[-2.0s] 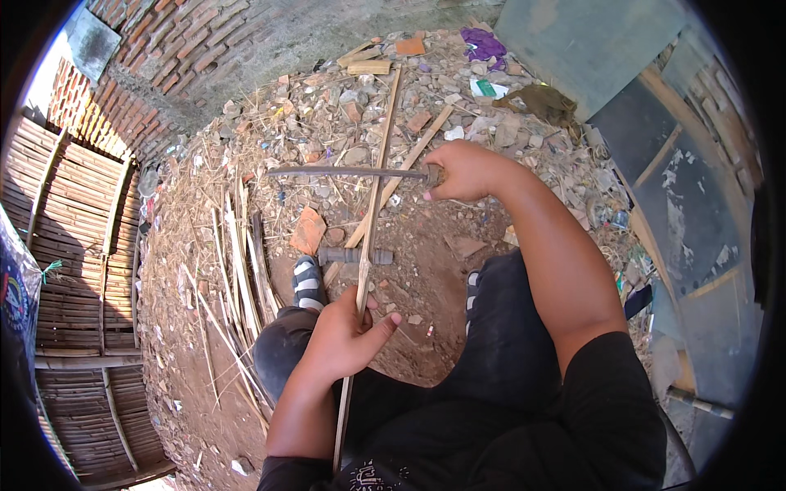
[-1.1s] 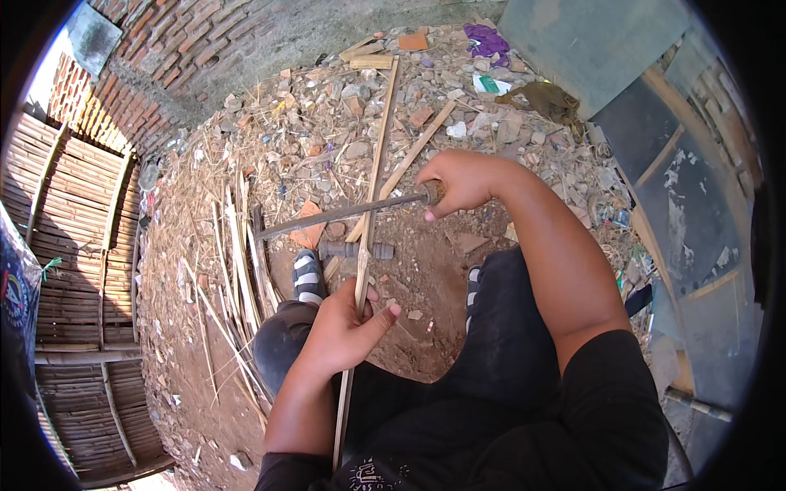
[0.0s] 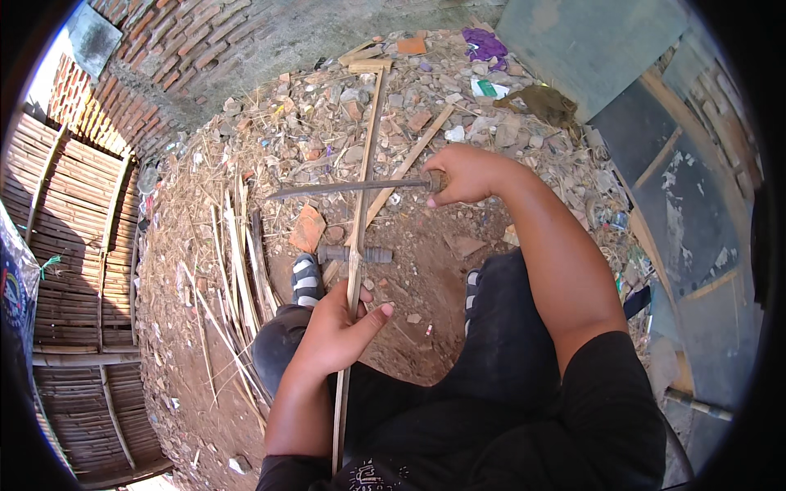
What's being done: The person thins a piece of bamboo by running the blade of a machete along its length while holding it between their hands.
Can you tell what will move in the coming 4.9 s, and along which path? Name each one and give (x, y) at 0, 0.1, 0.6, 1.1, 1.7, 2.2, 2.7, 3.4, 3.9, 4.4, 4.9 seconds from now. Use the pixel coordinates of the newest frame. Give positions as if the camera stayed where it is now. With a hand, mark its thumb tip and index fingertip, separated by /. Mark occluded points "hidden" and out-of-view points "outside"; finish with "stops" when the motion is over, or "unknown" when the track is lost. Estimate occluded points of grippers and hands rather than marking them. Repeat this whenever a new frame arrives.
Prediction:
machete with wooden handle: (361, 185) (363, 189) (384, 146) (374, 147) (349, 202) (352, 199) (375, 151) (354, 203) (372, 160) (387, 127) (367, 153)
right hand: (435, 204)/(428, 174) (436, 210)/(427, 183) (443, 180)/(444, 157) (436, 181)/(435, 161) (423, 212)/(416, 183) (428, 211)/(419, 186) (436, 186)/(435, 161) (430, 214)/(421, 188) (438, 195)/(433, 168) (440, 171)/(444, 150) (430, 186)/(432, 161)

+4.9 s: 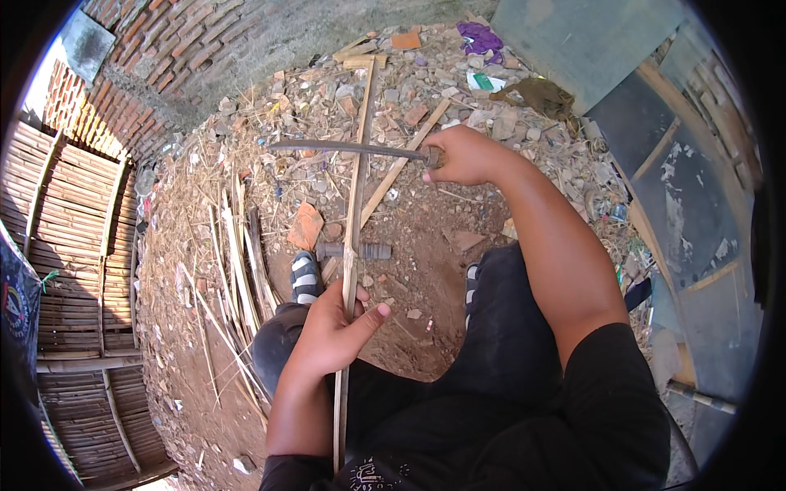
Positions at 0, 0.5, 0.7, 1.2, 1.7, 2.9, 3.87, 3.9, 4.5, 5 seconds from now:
machete with wooden handle: (362, 149) (349, 213) (373, 133) (349, 188) (361, 189) (379, 140) (365, 178) (368, 159) (356, 208) (369, 161)
left hand: (386, 306)/(365, 299) (386, 308)/(365, 299) (388, 310)/(369, 301) (390, 317)/(371, 303) (397, 319)/(376, 304) (395, 313)/(376, 293) stops
right hand: (427, 181)/(428, 155) (424, 214)/(417, 187) (433, 167)/(437, 145) (422, 191)/(418, 174) (437, 199)/(428, 179) (446, 178)/(446, 159) (441, 197)/(436, 178) (440, 193)/(436, 174) (439, 216)/(434, 197) (433, 192)/(431, 169)

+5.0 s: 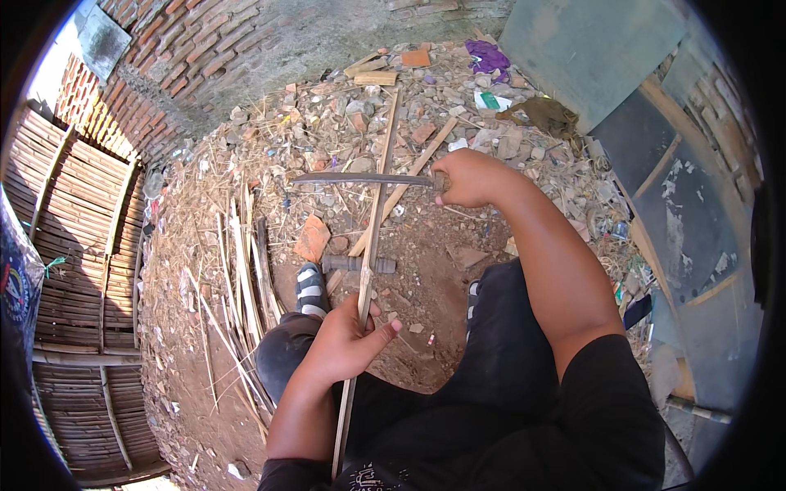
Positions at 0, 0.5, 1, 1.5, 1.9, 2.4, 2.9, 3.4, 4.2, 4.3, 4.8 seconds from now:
machete with wooden handle: (377, 178) (362, 229) (377, 163) (354, 240) (362, 228) (378, 178) (375, 192) (374, 215) (364, 229) (385, 154) (378, 156)
right hand: (438, 209)/(437, 187) (441, 238)/(429, 217) (434, 213)/(434, 191) (436, 251)/(420, 223) (438, 247)/(423, 226) (443, 208)/(441, 188) (441, 216)/(440, 192) (440, 233)/(429, 210) (434, 240)/(425, 216) (438, 196)/(440, 174) (437, 194)/(440, 174)

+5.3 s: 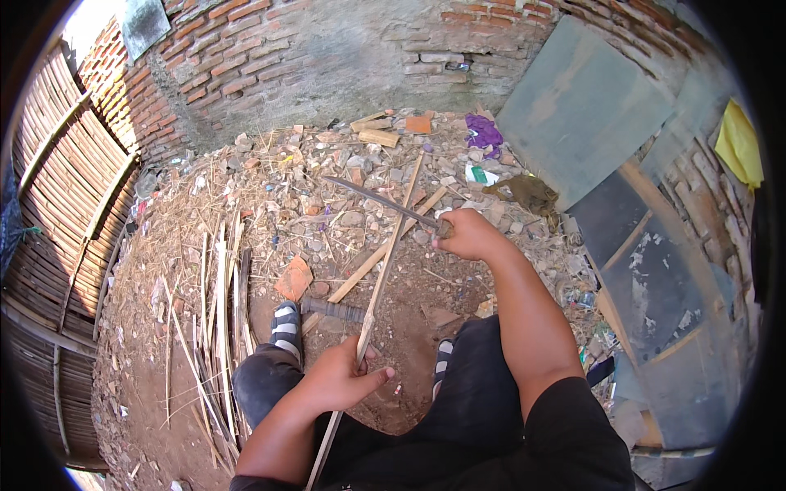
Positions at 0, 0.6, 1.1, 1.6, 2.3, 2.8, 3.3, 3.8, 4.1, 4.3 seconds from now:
machete with wooden handle: (392, 205) (357, 262) (352, 286) (353, 290) (414, 200) (386, 213) (365, 233) (361, 242) (405, 208) (358, 250)
left hand: (392, 373)/(368, 358) (390, 375)/(367, 359) (387, 373)/(367, 357) (388, 374)/(367, 359) (395, 383)/(372, 366) (387, 373)/(356, 360) (381, 369)/(346, 361) stops
right hand: (435, 245)/(437, 226) (418, 278)/(416, 259) (417, 285)/(410, 263) (416, 292)/(411, 270) (433, 250)/(439, 238) (425, 270)/(426, 253) (418, 279)/(418, 259) (418, 277)/(416, 251) (427, 257)/(429, 237) (414, 282)/(415, 263)

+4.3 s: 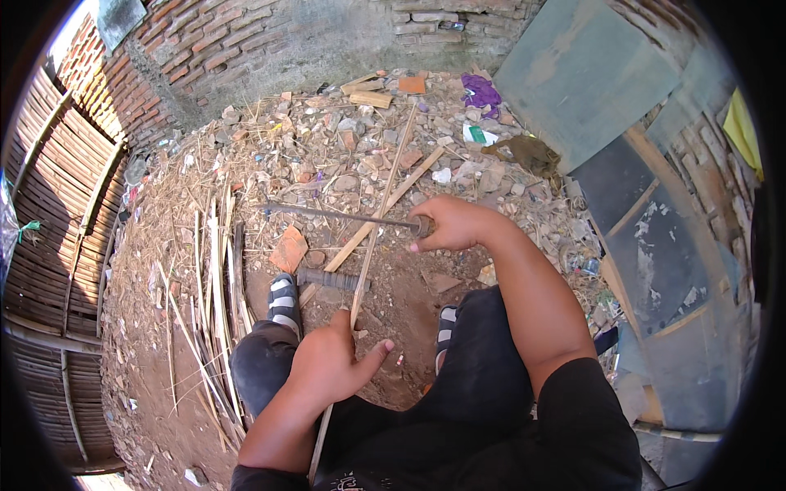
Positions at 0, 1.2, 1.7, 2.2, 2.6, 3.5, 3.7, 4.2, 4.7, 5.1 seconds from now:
machete with wooden handle: (354, 216) (405, 149) (409, 144) (403, 143) (403, 166) (341, 225) (386, 138) (365, 182) (354, 214) (350, 231)
long thin bamboo strip: (359, 293) (358, 295) (360, 295) (356, 292) (351, 287) (340, 283) stops
left hand: (389, 345)/(348, 337) (386, 350)/(351, 338) (387, 350)/(351, 338) (385, 346)/(351, 335) (381, 343)/(349, 329) (373, 335)/(348, 324) stops
right hand: (415, 249)/(416, 227) (429, 208)/(435, 194) (428, 206)/(435, 193) (427, 209)/(435, 194) (422, 210)/(431, 193) (405, 234)/(416, 210) (422, 195)/(436, 182) (421, 226)/(427, 210) (423, 235)/(429, 217) (420, 239)/(418, 219)

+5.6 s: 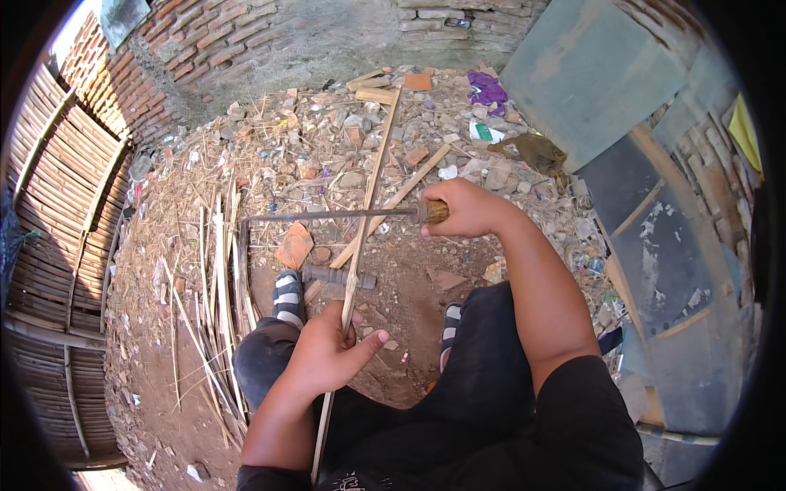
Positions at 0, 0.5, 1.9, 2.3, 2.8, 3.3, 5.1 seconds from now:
machete with wooden handle: (359, 214) (381, 164) (398, 144) (398, 146) (399, 142) (392, 151) (392, 151)
right hand: (430, 230)/(430, 210) (435, 212)/(438, 197) (441, 198)/(448, 184) (440, 203)/(445, 190) (438, 200)/(445, 185) (439, 209)/(444, 195) (440, 202)/(445, 180)

